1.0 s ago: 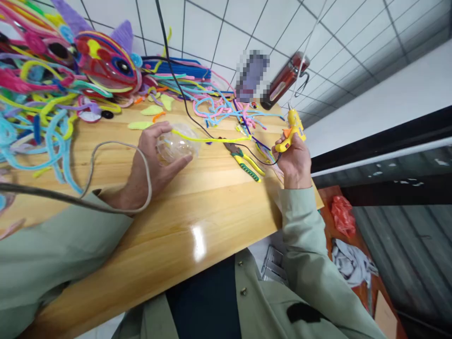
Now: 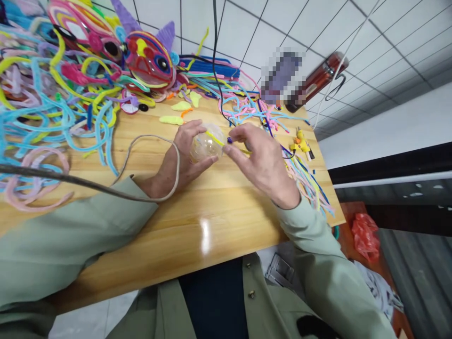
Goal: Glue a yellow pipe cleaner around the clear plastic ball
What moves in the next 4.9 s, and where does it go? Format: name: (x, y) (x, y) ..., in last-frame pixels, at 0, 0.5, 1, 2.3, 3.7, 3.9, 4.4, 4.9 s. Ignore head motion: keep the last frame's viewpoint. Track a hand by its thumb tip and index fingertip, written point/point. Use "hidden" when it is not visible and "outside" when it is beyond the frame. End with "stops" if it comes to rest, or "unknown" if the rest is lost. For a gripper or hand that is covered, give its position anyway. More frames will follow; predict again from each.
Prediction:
yellow pipe cleaner: (219, 142) (216, 142) (214, 141) (209, 143) (203, 152) stops
left hand: (216, 162)/(205, 131) (215, 160)/(206, 131) (214, 159)/(204, 130) (213, 163)/(198, 124) (202, 152)/(199, 132) (202, 153)/(199, 132) (200, 144)/(198, 133) (200, 147)/(199, 133)
right hand: (223, 144)/(226, 140) (231, 152)/(216, 150) (227, 156)/(211, 149) (224, 160)/(212, 154) (224, 169)/(211, 168) stops

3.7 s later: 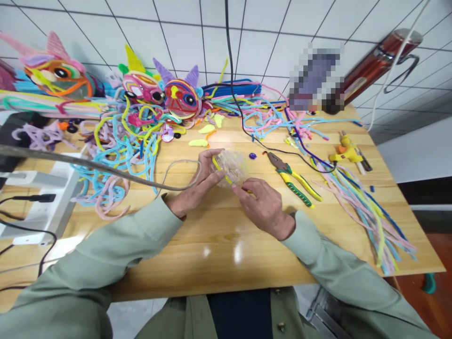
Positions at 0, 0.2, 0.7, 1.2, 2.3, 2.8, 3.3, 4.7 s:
left hand: (222, 172)/(220, 153) (222, 173)/(220, 152) (220, 166)/(220, 153) (219, 168)/(221, 153) (220, 167)/(219, 154) (221, 169)/(220, 154) (223, 173)/(220, 154) (233, 181)/(214, 160)

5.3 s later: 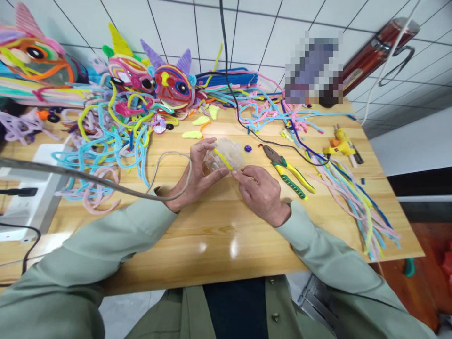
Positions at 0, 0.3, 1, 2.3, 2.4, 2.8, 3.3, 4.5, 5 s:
clear plastic ball: (224, 157) (224, 156) (228, 160) (237, 168) (235, 166) (235, 167) (229, 169) stops
yellow pipe cleaner: (224, 160) (224, 159) (227, 159) (242, 170) (239, 167) (236, 159) (229, 175) stops
left hand: (227, 173)/(211, 149) (224, 170)/(212, 147) (226, 166)/(217, 148) (238, 187)/(230, 151) (237, 186)/(227, 150) (229, 180)/(226, 150) (233, 189)/(225, 150) (230, 185)/(228, 149) (229, 175)/(225, 150)
right hand: (245, 176)/(231, 175) (245, 175)/(230, 173) (246, 175)/(230, 173) (256, 169)/(257, 169) (257, 169)/(256, 169) (261, 170)/(253, 169) (250, 178)/(241, 176) (252, 176)/(243, 178) (251, 177)/(239, 177)

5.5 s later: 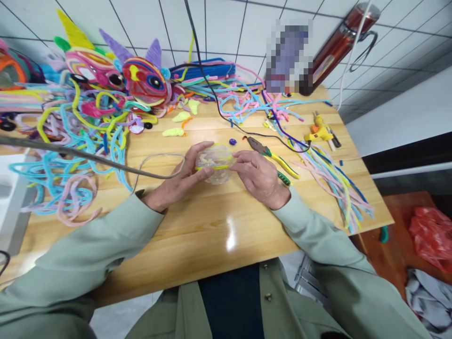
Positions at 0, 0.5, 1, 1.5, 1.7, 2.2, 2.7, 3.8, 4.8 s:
left hand: (210, 169)/(212, 144) (222, 172)/(209, 148) (215, 170)/(211, 147) (221, 171)/(213, 150) (218, 171)/(211, 150) (221, 173)/(219, 150) (226, 183)/(218, 150) (218, 177)/(222, 158) (219, 179)/(219, 159)

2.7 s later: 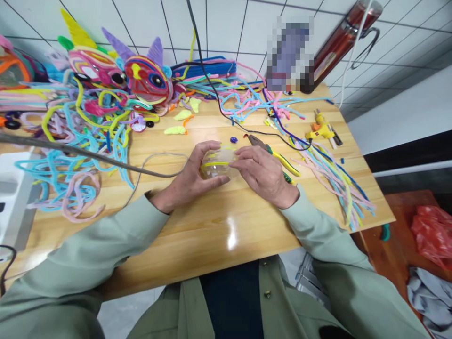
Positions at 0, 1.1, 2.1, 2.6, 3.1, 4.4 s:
yellow pipe cleaner: (218, 164) (225, 159) (221, 162) (220, 163) (222, 167) (224, 171)
left hand: (227, 180)/(219, 147) (219, 174)/(224, 155) (220, 177)/(220, 156) (223, 174)/(213, 162) (221, 168)/(215, 151) (220, 174)/(210, 152)
right hand: (239, 165)/(227, 167) (237, 163)/(230, 161) (239, 164)/(232, 166) (238, 165)/(228, 167) (235, 168)/(223, 169) (235, 170)/(237, 170)

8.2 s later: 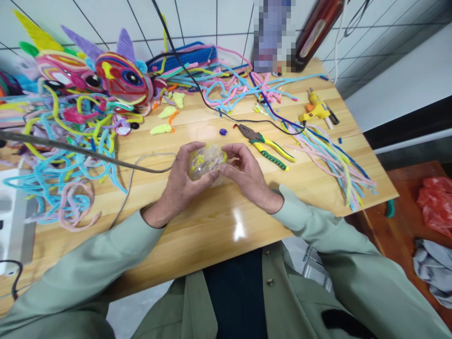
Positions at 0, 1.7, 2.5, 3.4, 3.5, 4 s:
clear plastic ball: (208, 163) (207, 161) (208, 156) stops
yellow pipe cleaner: (215, 162) (205, 159) (207, 166) (211, 160) (211, 161) (208, 165)
left hand: (217, 172)/(203, 147) (213, 168)/(202, 144) (218, 168)/(195, 143) (208, 160)/(197, 135) (210, 161)/(196, 134) (215, 166)/(196, 135)
right hand: (213, 164)/(220, 150) (211, 162)/(223, 151) (215, 158)/(229, 150) (216, 156)/(231, 146) (215, 157)/(231, 147) (214, 161)/(228, 149)

